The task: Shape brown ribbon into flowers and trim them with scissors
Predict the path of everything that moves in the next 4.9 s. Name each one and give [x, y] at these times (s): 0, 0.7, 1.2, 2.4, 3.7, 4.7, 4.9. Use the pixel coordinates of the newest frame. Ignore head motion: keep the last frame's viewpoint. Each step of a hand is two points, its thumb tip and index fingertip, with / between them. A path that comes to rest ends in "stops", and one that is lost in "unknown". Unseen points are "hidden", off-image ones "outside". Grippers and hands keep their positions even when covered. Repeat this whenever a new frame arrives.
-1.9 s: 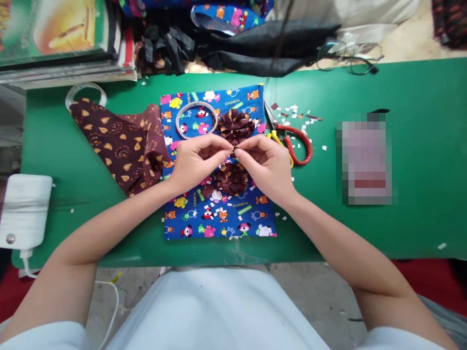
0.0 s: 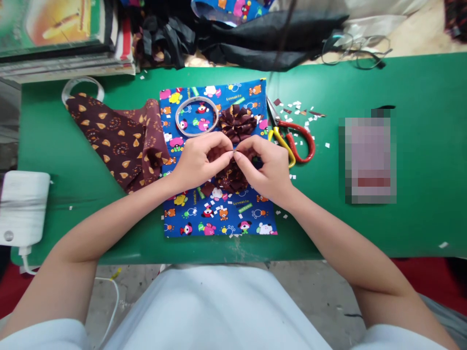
left hand: [231, 154]/[230, 155] [231, 155]/[228, 161] [225, 161]/[227, 167] [230, 149]/[229, 150] [234, 151]/[229, 160] stops
right hand: [236, 153]/[237, 157] [238, 156]/[234, 162] [232, 160]/[242, 172] [237, 151]/[240, 159] [236, 154]/[238, 162] stops

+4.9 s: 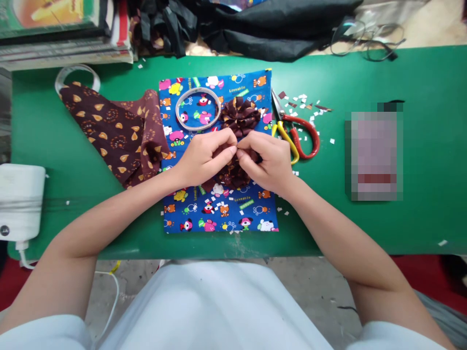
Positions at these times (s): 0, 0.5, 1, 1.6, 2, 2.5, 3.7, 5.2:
small brown fabric petal: [237, 148] [239, 148] [236, 148] [236, 148] [241, 145] [237, 143] [238, 148] [232, 168]
left hand: [235, 147]/[231, 155] [237, 150]/[232, 156] [233, 148]/[230, 155] [232, 148]/[232, 154] [232, 132]/[227, 141] [236, 145]/[230, 142] [237, 146]/[241, 147] [228, 178]/[230, 181]
right hand: [240, 150]/[240, 158] [242, 151]/[241, 159] [239, 150]/[238, 158] [240, 150]/[241, 158] [244, 144]/[248, 152] [239, 145]/[239, 148] [237, 147]/[234, 150] [247, 163]/[234, 172]

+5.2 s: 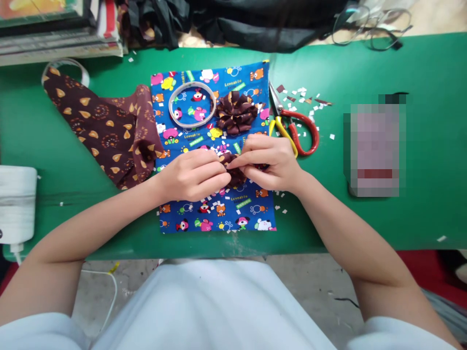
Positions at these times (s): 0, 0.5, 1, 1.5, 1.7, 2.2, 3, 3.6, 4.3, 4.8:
thin white tape roll: [192, 105] [192, 105] [192, 105] [195, 102] [197, 99] [196, 96] [200, 95] [204, 102] stops
red and yellow scissors: [288, 122] [288, 122] [288, 122] [284, 121] [284, 121] [293, 97] [255, 138] [252, 140] stops
left hand: [224, 177]/[226, 180] [220, 172]/[229, 174] [200, 137]/[206, 118] [205, 127]/[207, 111] [206, 128]/[202, 110] [205, 125]/[199, 108] [206, 130]/[205, 117] [208, 137]/[205, 125] [211, 135]/[207, 120] [211, 134]/[208, 120]
right hand: [243, 161]/[230, 170] [235, 168]/[235, 178] [257, 144]/[243, 152] [281, 130]/[302, 131] [282, 139]/[294, 129] [286, 123]/[298, 107] [244, 150]/[261, 135] [242, 148]/[257, 139] [245, 146]/[258, 141] [244, 145]/[257, 143]

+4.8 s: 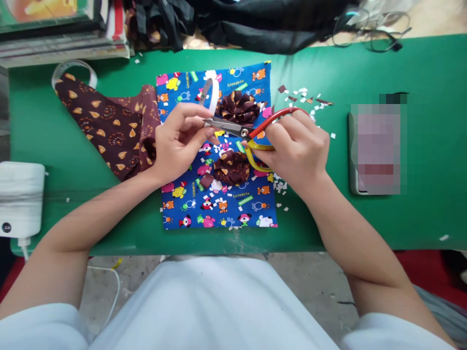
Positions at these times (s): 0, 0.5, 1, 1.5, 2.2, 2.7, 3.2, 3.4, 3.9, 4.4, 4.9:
thin white tape roll: [209, 99] [208, 101] [208, 101] [195, 106] [194, 119] stops
red and yellow scissors: [254, 135] [253, 136] [253, 136] [268, 123] [283, 115] [283, 114] [288, 116] stops
small brown fabric petal: [207, 180] [207, 180] [207, 180] [207, 180] [211, 167] [215, 156] [237, 153] [240, 153] [239, 151] [236, 154] [234, 154]
left hand: [215, 132]/[212, 118] [215, 131]/[211, 120] [213, 130]/[210, 123] [209, 127]/[205, 108] [212, 182]/[211, 157] [223, 167]/[224, 150] [237, 171]/[236, 146] [235, 167]/[238, 151] [233, 165]/[233, 165] [231, 157]/[231, 153] [232, 157]/[222, 151]
right hand: [246, 143]/[259, 141] [244, 143]/[259, 142] [244, 143]/[259, 143] [256, 130]/[273, 130] [278, 121]/[290, 119] [275, 120]/[284, 120] [238, 154]/[239, 161] [247, 148]/[245, 155] [244, 146]/[243, 149] [239, 152]/[236, 155] [238, 156]/[232, 157]

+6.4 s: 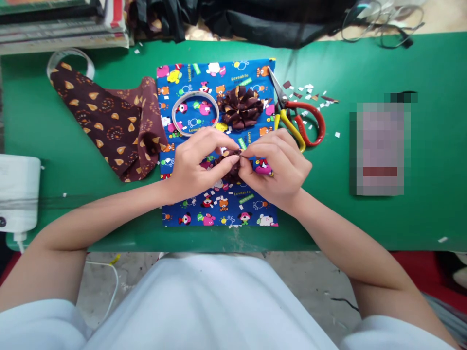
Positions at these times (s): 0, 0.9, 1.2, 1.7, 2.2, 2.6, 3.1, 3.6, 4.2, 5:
left hand: [237, 154]/[237, 152] [233, 160]/[233, 166] stops
right hand: [239, 155]/[238, 156] [233, 164]/[242, 169] [234, 166]/[243, 174] [236, 163]/[239, 171] [240, 160]/[241, 171] [245, 160]/[244, 171] [243, 159]/[244, 170] [243, 155]/[242, 165] [238, 163]/[235, 162] [240, 164]/[235, 162]

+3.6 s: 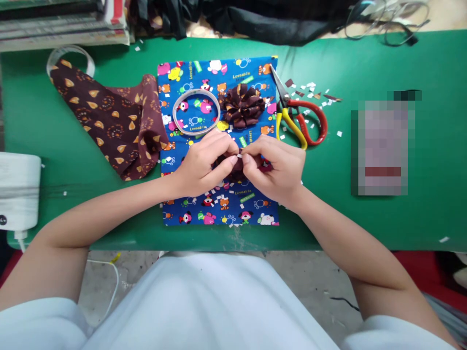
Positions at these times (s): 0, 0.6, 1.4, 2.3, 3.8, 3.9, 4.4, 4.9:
left hand: [238, 157]/[232, 164] [239, 157]/[235, 164] [238, 159]/[233, 164] [239, 159]/[232, 166] [234, 159]/[234, 165] [236, 159]/[236, 165] [239, 167]/[238, 164] [242, 169]/[239, 168]
right hand: [244, 154]/[243, 164] [239, 162]/[236, 161] [241, 163]/[236, 161] [239, 163]/[234, 161] [239, 163]/[236, 166] [240, 163]/[237, 166] [242, 159]/[245, 169] [241, 163]/[245, 177]

